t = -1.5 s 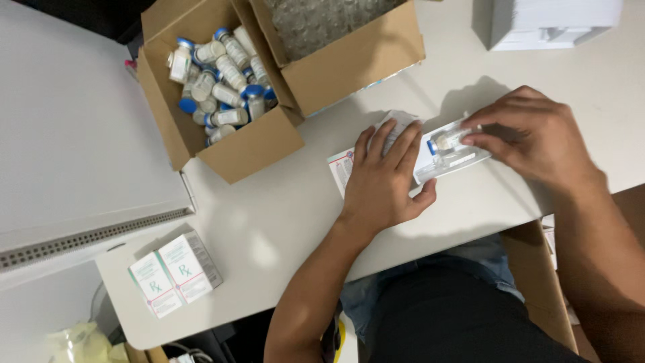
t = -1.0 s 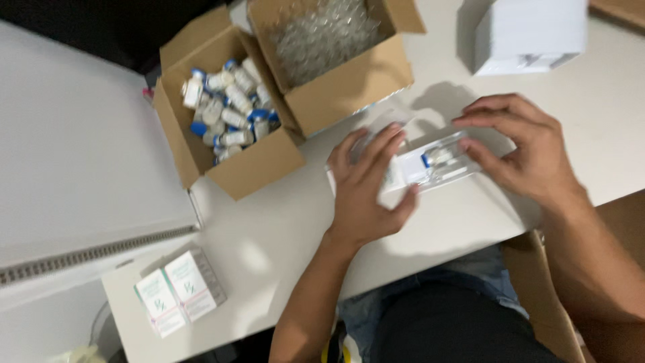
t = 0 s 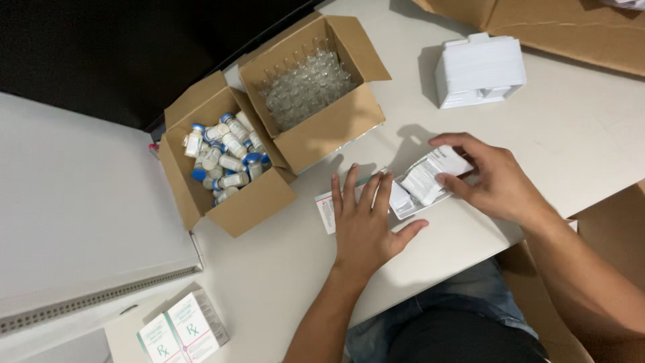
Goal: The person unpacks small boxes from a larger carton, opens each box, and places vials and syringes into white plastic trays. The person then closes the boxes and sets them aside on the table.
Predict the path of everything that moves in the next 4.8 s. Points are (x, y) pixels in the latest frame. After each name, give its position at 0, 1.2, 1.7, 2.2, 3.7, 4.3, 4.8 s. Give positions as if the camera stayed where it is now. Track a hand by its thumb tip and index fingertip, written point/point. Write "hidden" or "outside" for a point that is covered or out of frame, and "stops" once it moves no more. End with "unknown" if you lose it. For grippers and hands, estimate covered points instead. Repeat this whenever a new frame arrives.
white Rx medicine box with green stripe: (349, 205) (349, 205) (349, 205) (349, 205) (349, 205) (360, 199) (360, 207)
folded paper leaflet: (435, 174) (423, 194) (421, 192) (424, 194) (426, 190) (424, 187) (419, 183)
white plastic tray: (429, 188) (422, 201) (420, 199) (424, 200) (426, 196) (425, 191) (421, 188)
left hand: (426, 223)/(388, 174) (425, 225)/(394, 179) (420, 221)/(392, 180) (420, 220)/(396, 182) (426, 217)/(398, 177) (386, 218)/(364, 174) (385, 226)/(366, 178)
right hand: (439, 179)/(434, 144) (419, 206)/(421, 179) (417, 205)/(418, 178) (420, 205)/(420, 178) (424, 196)/(421, 167) (423, 215)/(414, 186) (422, 213)/(412, 190)

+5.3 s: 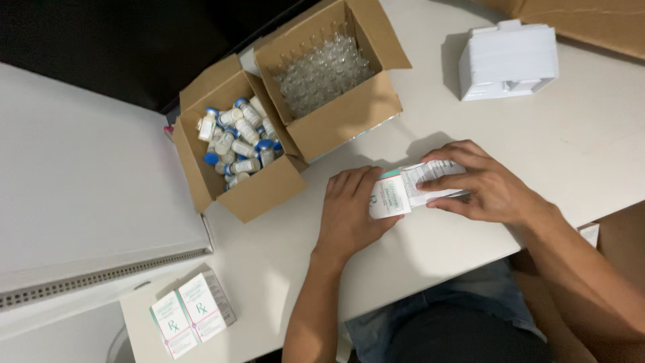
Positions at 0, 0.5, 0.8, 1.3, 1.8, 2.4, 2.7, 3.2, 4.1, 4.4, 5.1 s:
folded paper leaflet: (431, 180) (428, 182) (428, 187) (428, 169) (411, 172) (405, 169) (409, 169) (410, 169) (411, 170) (409, 172) hidden
white plastic tray: (432, 186) (429, 189) (428, 195) (429, 175) (413, 177) (409, 174) (412, 174) (414, 174) (415, 183) (414, 183) hidden
left hand: (398, 215)/(380, 171) (406, 219)/(387, 174) (405, 220)/(385, 176) (407, 205)/(379, 170) (398, 206)/(372, 173) (395, 201)/(368, 171) (395, 202)/(369, 170) (400, 202)/(371, 170) (397, 200)/(369, 169) (403, 207)/(378, 167) (409, 205)/(378, 170)
right hand: (433, 211)/(421, 190) (422, 215)/(412, 197) (428, 191)/(418, 174) (426, 167)/(423, 146) (407, 182)/(405, 151) (405, 183)/(405, 149) (406, 183)/(404, 151) (403, 181)/(404, 148) (416, 169)/(399, 153) (405, 168)/(385, 161) (408, 178)/(395, 159)

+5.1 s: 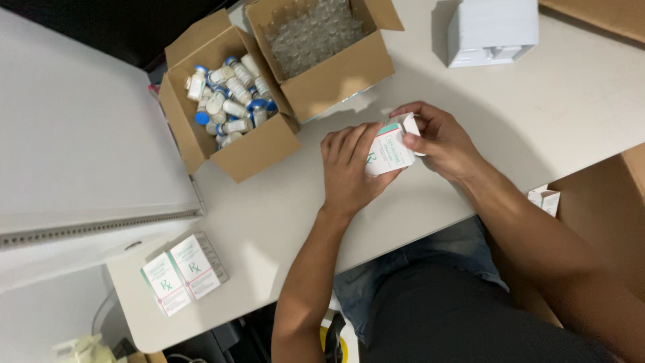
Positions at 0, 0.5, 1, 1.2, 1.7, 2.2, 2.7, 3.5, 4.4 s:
white Rx medicine box with green stripe: (380, 153) (378, 154) (385, 132) (392, 119) (383, 126) (399, 118) (412, 119) (251, 225) hidden
left hand: (405, 164)/(377, 124) (404, 162)/(374, 125) (407, 143)/(377, 104) (405, 135)/(379, 93) (414, 132)/(359, 93) (398, 129)/(386, 103) (429, 164)/(403, 114) (274, 255)/(252, 231) (353, 215)/(339, 189)
right hand: (406, 136)/(394, 117) (408, 138)/(419, 110) (417, 115)/(418, 103) (422, 105)/(424, 94) (419, 142)/(401, 114) (433, 122)/(425, 103) (427, 110)/(441, 98) (280, 242)/(257, 218) (365, 242)/(345, 200)

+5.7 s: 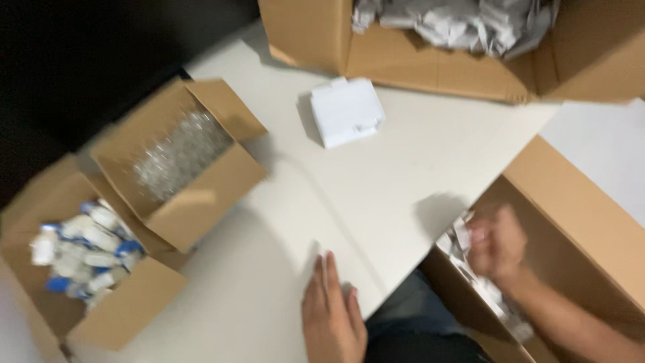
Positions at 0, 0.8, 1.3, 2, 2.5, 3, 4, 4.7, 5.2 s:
white Rx medicine box with barcode flap: hidden hidden hidden (494, 234) (499, 234) (524, 251) (318, 261) (312, 280) (300, 280)
left hand: (354, 291)/(327, 255) (340, 251)/(325, 227) (344, 252)/(329, 230) (344, 247)/(338, 234) (348, 249)/(340, 235) (342, 254)/(336, 239) (301, 288)/(272, 263) (331, 303)/(286, 257) (325, 295)/(275, 257)
right hand: (476, 220)/(467, 225) (466, 274)/(484, 249) (497, 257)/(498, 251) (513, 234)/(519, 239) (518, 225)/(526, 230) (543, 231)/(550, 240) (347, 274)/(334, 222) (347, 295)/(331, 247) (327, 287)/(300, 263)

